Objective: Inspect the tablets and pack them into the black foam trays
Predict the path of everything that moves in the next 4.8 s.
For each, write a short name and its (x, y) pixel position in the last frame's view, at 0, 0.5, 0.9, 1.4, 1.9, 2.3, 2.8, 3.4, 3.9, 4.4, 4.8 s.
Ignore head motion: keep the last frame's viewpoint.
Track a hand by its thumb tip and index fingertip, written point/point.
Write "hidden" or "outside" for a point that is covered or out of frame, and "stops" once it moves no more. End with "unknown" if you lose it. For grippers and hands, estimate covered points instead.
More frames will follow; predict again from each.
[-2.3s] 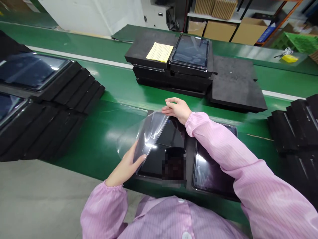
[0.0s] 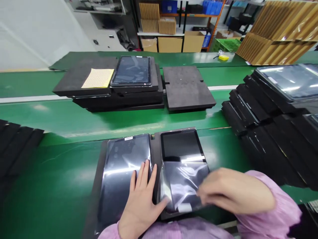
tablet with clear protective film: (125, 179) (125, 179) (125, 179) (125, 179) (125, 179) (125, 179) (125, 179) hidden hidden (147, 159) (133, 178)
tablet with clear protective film: (184, 170) (184, 170) (184, 170) (184, 170) (184, 170) (186, 168) (179, 176) (131, 182) (119, 187) (140, 174) (128, 191)
left hand: (161, 193)/(157, 165) (163, 193)/(157, 165) (163, 192)/(157, 165) (163, 186)/(156, 163) (162, 184)/(156, 163) (164, 183)/(162, 167) (161, 195)/(153, 166) (109, 189)/(109, 176) (109, 176)/(113, 177) (111, 190)/(106, 180) (86, 176)/(110, 172)
right hand: (208, 195)/(204, 216) (280, 208)/outside (257, 175)/(262, 188) (173, 138)/(164, 137) (192, 126)/(186, 119) (204, 167)/(202, 162) (198, 177)/(200, 163) (151, 185)/(152, 170) (148, 185)/(150, 169) (154, 174)/(157, 169) (135, 192)/(139, 175)

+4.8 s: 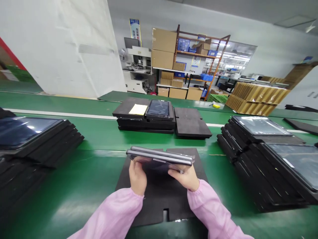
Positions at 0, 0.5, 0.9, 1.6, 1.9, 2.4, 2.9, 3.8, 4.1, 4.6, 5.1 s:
tablet with clear protective film: (162, 163) (177, 156) (184, 149) (190, 147) (196, 142) (196, 142) (198, 143) (198, 139) stops
tablet with clear protective film: (160, 169) (172, 156) (178, 148) (182, 146) (185, 142) (185, 142) (187, 142) (184, 142) (184, 140) stops
left hand: (140, 156)/(144, 163) (166, 122)/(168, 132) (173, 120)/(174, 129) (176, 119)/(175, 128) (180, 120)/(177, 127) (179, 120)/(173, 127) (182, 121)/(175, 126) (179, 121)/(174, 127) (178, 120)/(173, 126) (177, 120)/(173, 125) (175, 120)/(172, 124)
right hand: (164, 170)/(164, 165) (174, 194)/(173, 144) (181, 169)/(184, 139) (194, 158)/(188, 139) (201, 151)/(194, 138) (203, 146)/(194, 141) (202, 146)/(191, 139) (204, 141)/(195, 138) stops

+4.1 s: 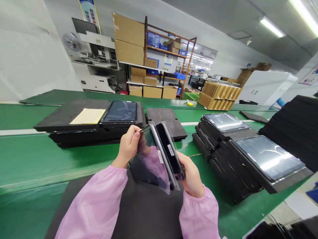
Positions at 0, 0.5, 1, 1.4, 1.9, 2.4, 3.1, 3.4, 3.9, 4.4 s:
tablet with clear protective film: (169, 153) (171, 152) (170, 151) (171, 151) (169, 156) (165, 164) (169, 159) (170, 159) (164, 171) (163, 182)
tablet with clear protective film: (151, 157) (152, 154) (152, 152) (153, 153) (151, 158) (149, 165) (154, 162) (154, 161) (149, 172) (148, 183)
left hand: (140, 130)/(137, 137) (140, 129)/(138, 135) (138, 129)/(136, 134) (140, 131)/(138, 134) (140, 130)/(138, 136) (136, 133)/(138, 138) (139, 131)/(146, 132) (142, 132)/(147, 136) (138, 137)/(145, 139) (138, 140)/(146, 143)
right hand: (177, 153)/(167, 151) (175, 153)/(168, 152) (176, 153)/(166, 152) (178, 155)/(163, 153) (168, 177)/(156, 157) (165, 201)/(152, 158) (171, 167)/(159, 153) (172, 167)/(157, 152) (163, 195)/(151, 157) (165, 215)/(143, 163)

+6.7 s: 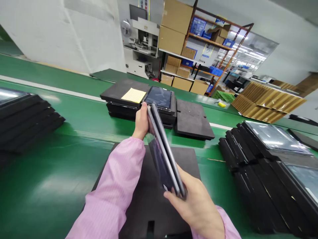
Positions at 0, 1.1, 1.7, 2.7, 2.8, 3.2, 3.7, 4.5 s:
tablet with clear protective film: (167, 150) (163, 152) (164, 155) (172, 152) (172, 152) (174, 155) (179, 163) (201, 192)
tablet with clear protective film: (160, 154) (158, 157) (159, 158) (163, 155) (163, 155) (164, 158) (169, 166) (188, 190)
left hand: (141, 99)/(148, 116) (142, 99)/(158, 115) (145, 101)/(161, 116) (158, 102)/(161, 118) (159, 102)/(160, 118) (161, 103)/(161, 119) (169, 108)/(171, 122) (199, 166)/(212, 139)
right hand: (166, 196)/(163, 159) (168, 207)/(161, 160) (165, 219)/(164, 164) (181, 177)/(168, 157) (181, 178)/(168, 158) (179, 189)/(167, 167) (180, 182)/(168, 166) (200, 163)/(195, 144)

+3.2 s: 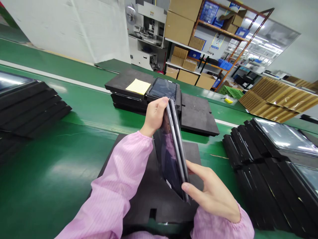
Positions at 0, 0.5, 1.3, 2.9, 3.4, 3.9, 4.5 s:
tablet with clear protective film: (179, 149) (184, 157) (207, 187) (205, 158) (182, 160) (196, 154) (203, 157)
tablet with clear protective film: (169, 151) (174, 159) (193, 184) (200, 163) (174, 159) (181, 152) (186, 151)
left hand: (168, 94)/(167, 112) (177, 99)/(177, 114) (205, 161)/(221, 134) (192, 112)/(185, 108) (173, 102)/(172, 124) (188, 108)/(178, 122) (190, 109)/(182, 118)
right hand: (183, 182)/(171, 160) (184, 175)/(172, 159) (207, 158)/(202, 139) (219, 158)/(216, 155) (164, 193)/(174, 148) (176, 188)/(177, 152) (204, 191)/(188, 157)

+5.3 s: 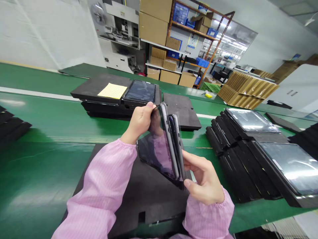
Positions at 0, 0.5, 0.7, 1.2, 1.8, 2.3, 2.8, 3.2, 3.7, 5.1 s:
tablet with clear protective film: (175, 147) (182, 144) (181, 143) (182, 143) (185, 142) (186, 143) (182, 142) (181, 147) (182, 144) (160, 179)
tablet with clear protective film: (157, 142) (163, 140) (162, 138) (163, 138) (165, 138) (166, 137) (164, 136) (163, 139) (163, 139) (101, 187)
left hand: (153, 98)/(147, 119) (161, 101)/(153, 117) (161, 101)/(154, 115) (163, 102)/(158, 116) (165, 103)/(162, 116) (167, 105)/(165, 116) (164, 103)/(159, 115) (165, 103)/(163, 116) (163, 102)/(160, 116) (112, 129)/(125, 130)
right hand: (183, 184)/(173, 147) (187, 174)/(175, 146) (187, 172)/(177, 145) (186, 177)/(182, 143) (188, 171)/(184, 140) (190, 174)/(182, 140) (184, 164)/(183, 138) (179, 171)/(182, 142) (165, 173)/(175, 136) (199, 176)/(193, 156)

